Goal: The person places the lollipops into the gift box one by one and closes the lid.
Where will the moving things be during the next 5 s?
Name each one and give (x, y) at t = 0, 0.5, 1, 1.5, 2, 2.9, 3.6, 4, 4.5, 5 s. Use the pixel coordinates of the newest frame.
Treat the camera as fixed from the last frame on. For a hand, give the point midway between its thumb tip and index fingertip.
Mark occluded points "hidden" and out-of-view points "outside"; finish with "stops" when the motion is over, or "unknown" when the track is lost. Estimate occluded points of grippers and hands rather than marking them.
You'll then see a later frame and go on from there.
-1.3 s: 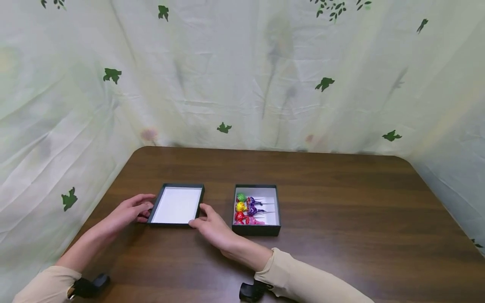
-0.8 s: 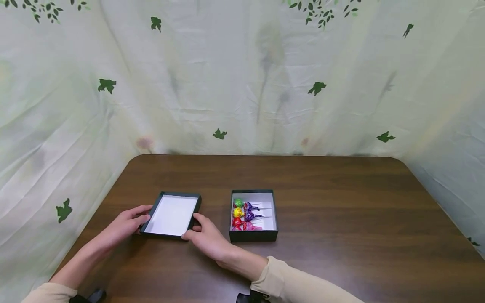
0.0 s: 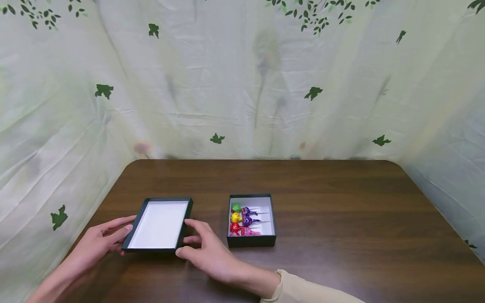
dark green gift box lid: (158, 225) (163, 217) (184, 207) (217, 198) (243, 185) (254, 198) (252, 208) (251, 211) (252, 214) hidden
left hand: (130, 221) (132, 211) (154, 202) (185, 196) (211, 189) (223, 191) (224, 200) (223, 203) (224, 206) unknown
right hand: (173, 234) (183, 225) (207, 211) (238, 203) (265, 187) (273, 191) (267, 201) (266, 204) (266, 207) unknown

